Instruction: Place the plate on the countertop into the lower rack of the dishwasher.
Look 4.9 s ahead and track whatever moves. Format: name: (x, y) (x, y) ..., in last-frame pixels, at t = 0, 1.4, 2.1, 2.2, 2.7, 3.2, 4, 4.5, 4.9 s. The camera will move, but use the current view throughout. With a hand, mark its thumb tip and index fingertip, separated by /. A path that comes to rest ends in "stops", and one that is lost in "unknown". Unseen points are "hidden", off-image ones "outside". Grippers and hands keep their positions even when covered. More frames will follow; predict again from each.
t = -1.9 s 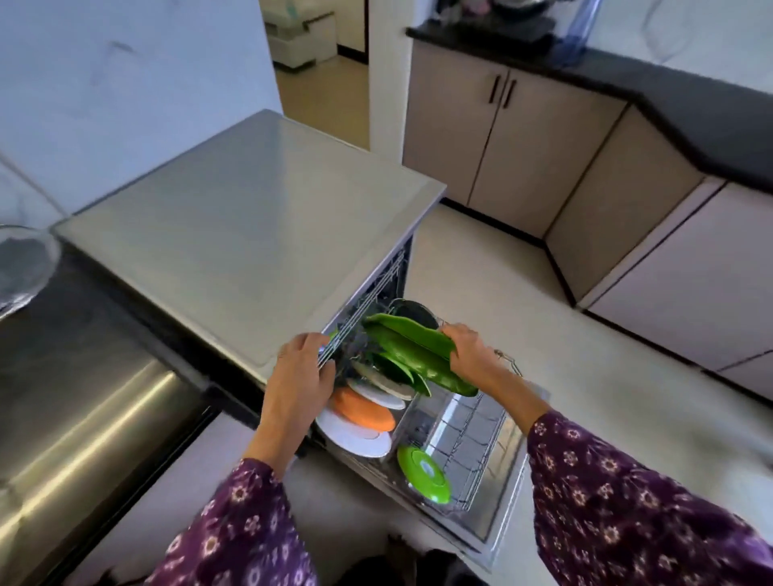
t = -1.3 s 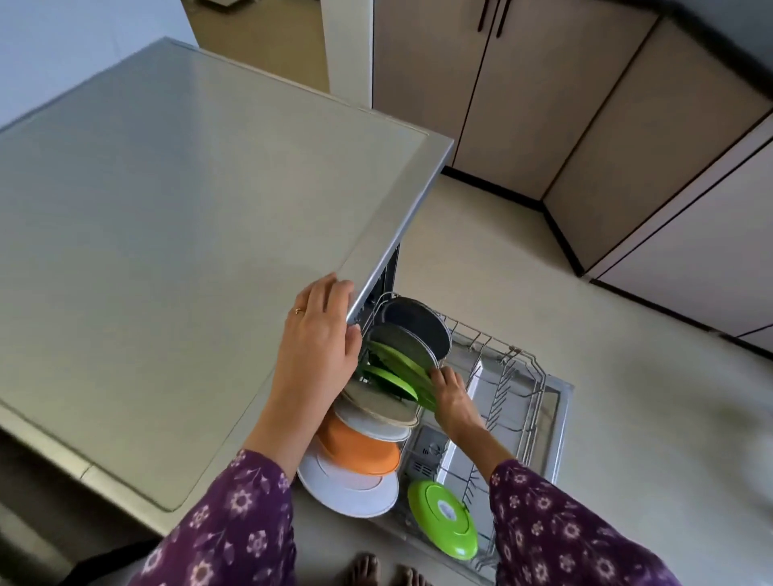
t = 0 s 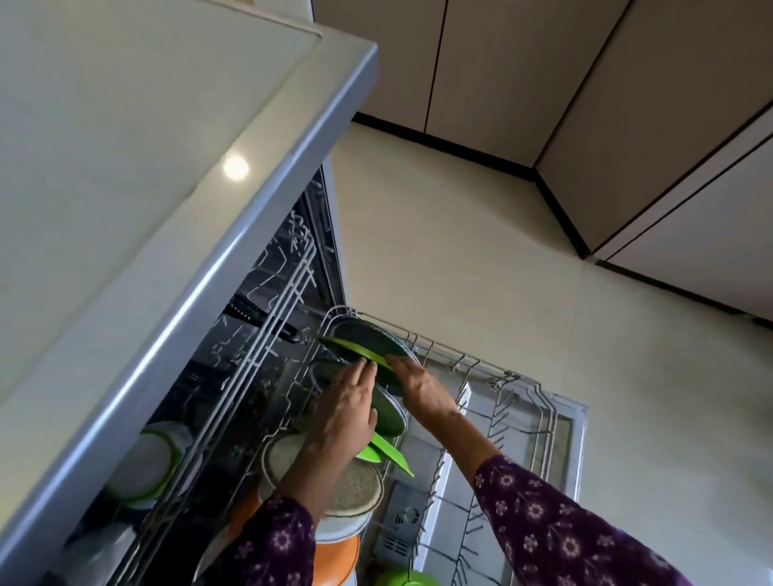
green leaf-shaped plate: (362, 356) (349, 371) (349, 376) (348, 376) (351, 376) hidden hidden hidden hidden
left hand: (378, 394)/(374, 347) (365, 428)/(362, 379) (369, 439)/(363, 387) (367, 432)/(364, 382) (366, 430)/(358, 378) (353, 523)/(337, 433) unknown
right hand: (410, 382)/(388, 353) (401, 405)/(379, 373) (392, 394)/(372, 373) (390, 395)/(371, 377) (392, 392)/(385, 364) (394, 418)/(380, 396) unknown

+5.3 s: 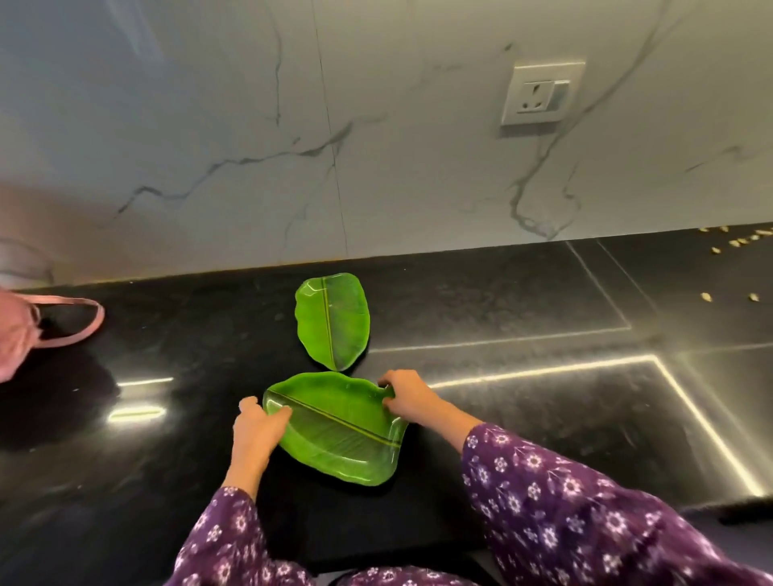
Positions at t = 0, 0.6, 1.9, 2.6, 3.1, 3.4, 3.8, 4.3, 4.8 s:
green leaf-shaped plate: (336, 426) (610, 478) hidden hidden hidden hidden hidden outside outside
left hand: (286, 411)/(251, 402) (550, 415)/(526, 383) unknown
right hand: (391, 403)/(386, 390) (659, 485)/(653, 478) unknown

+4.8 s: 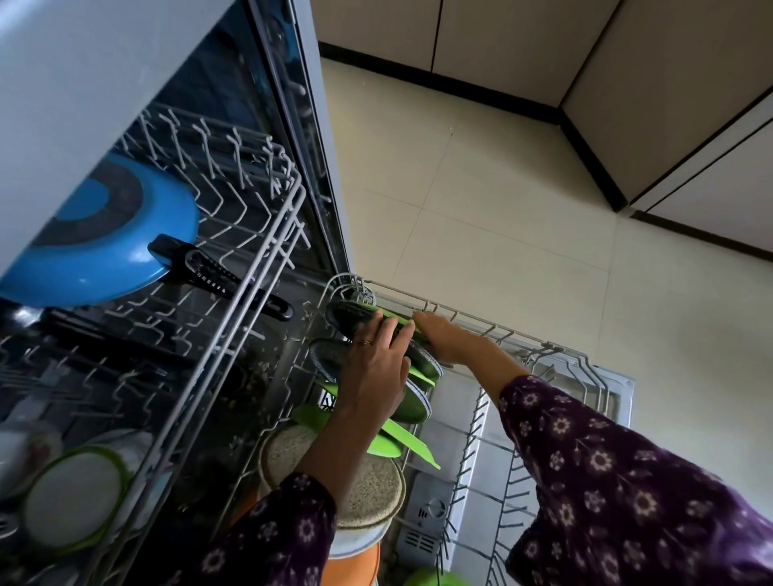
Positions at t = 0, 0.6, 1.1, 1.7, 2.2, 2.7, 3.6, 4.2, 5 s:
green leaf-shaped plate: (393, 321) (448, 355) stops
left hand: (402, 357)/(406, 322) (411, 381)/(397, 320) unknown
right hand: (419, 345)/(411, 324) (457, 331)/(449, 310) unknown

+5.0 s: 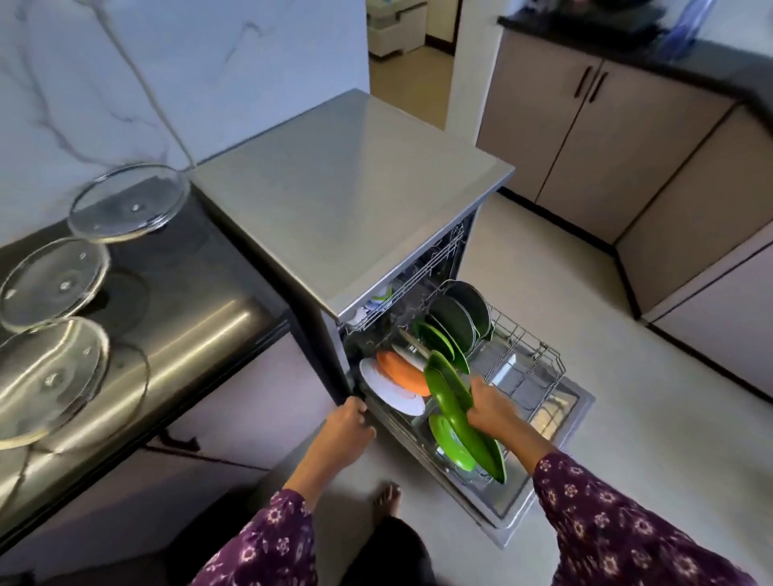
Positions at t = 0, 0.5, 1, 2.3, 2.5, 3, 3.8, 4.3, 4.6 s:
green leaf-shaped plate: (463, 414) (469, 358) (482, 320) (470, 291) (468, 289) (450, 299) (452, 307) (457, 307) (460, 298)
left hand: (366, 427)/(362, 409) (398, 367)/(394, 356) (439, 339)/(436, 327) (473, 327)/(470, 318) (471, 330)/(466, 322) (454, 344)/(456, 335) (453, 319)/(459, 325) (458, 313)/(458, 311) (453, 327)/(454, 319)
right hand: (476, 410)/(474, 390) (482, 360)/(484, 345) (492, 332)/(495, 320) (475, 299)/(480, 293) (475, 304)/(478, 291) (460, 310)/(458, 302) (458, 323)/(457, 325) (470, 316)/(466, 317) (477, 305)/(475, 308)

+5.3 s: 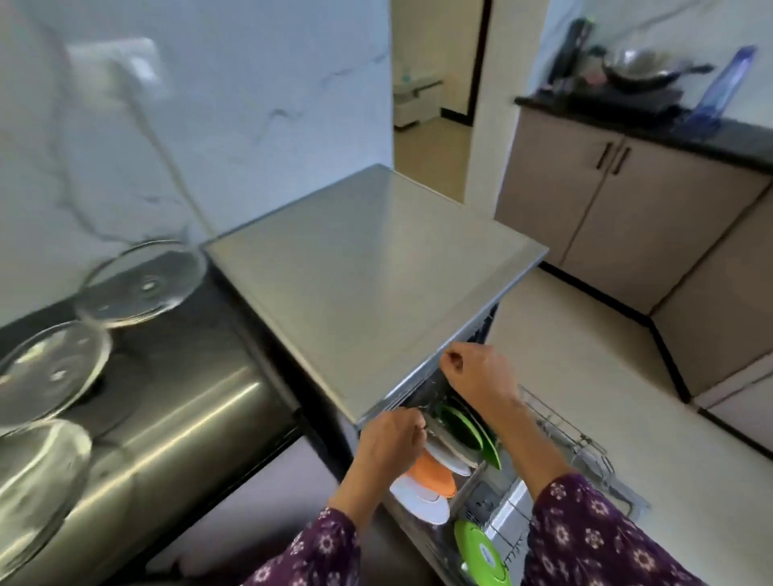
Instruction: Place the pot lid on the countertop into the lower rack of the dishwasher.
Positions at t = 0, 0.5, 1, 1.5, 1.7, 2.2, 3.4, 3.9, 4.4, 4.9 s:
glass pot lid with steel rim: hidden outside outside outside outside outside (603, 452) (555, 481) (542, 484) (535, 497)
left hand: (417, 425)/(419, 423) outside outside outside outside outside (469, 479)/(469, 459) (502, 496)/(502, 471) (520, 459)/(531, 444) (515, 468)/(523, 466)
right hand: (446, 355)/(452, 363) (227, 448)/(239, 443) outside outside outside outside (688, 486)/(697, 475) (597, 493)/(594, 479) (576, 493)/(569, 480) (565, 511)/(561, 502)

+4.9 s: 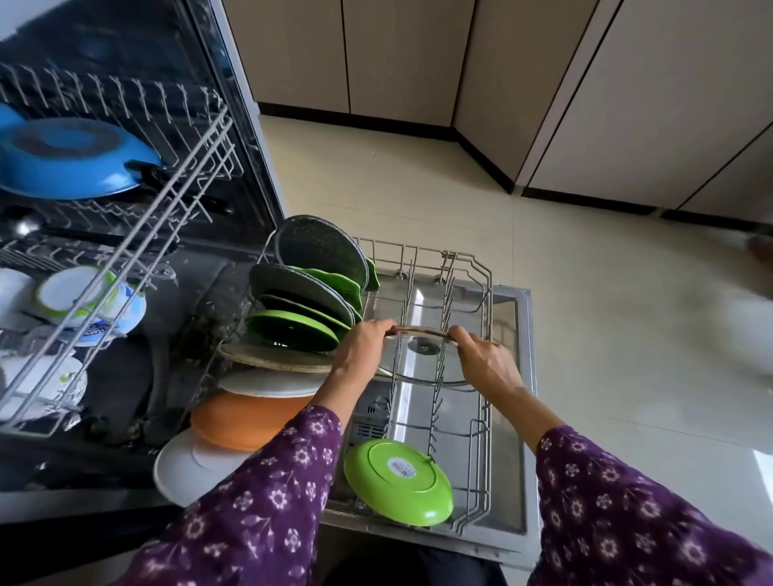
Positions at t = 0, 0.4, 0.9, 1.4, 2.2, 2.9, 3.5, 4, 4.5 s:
glass pot lid with steel rim: hidden hidden hidden hidden hidden hidden hidden (530, 153) (417, 328)
left hand: (382, 333)/(392, 325) (379, 336)/(381, 306) (229, 188)/(223, 144) unknown
right hand: (463, 345)/(455, 337) (461, 346)/(456, 327) (277, 129)/(276, 141) unknown

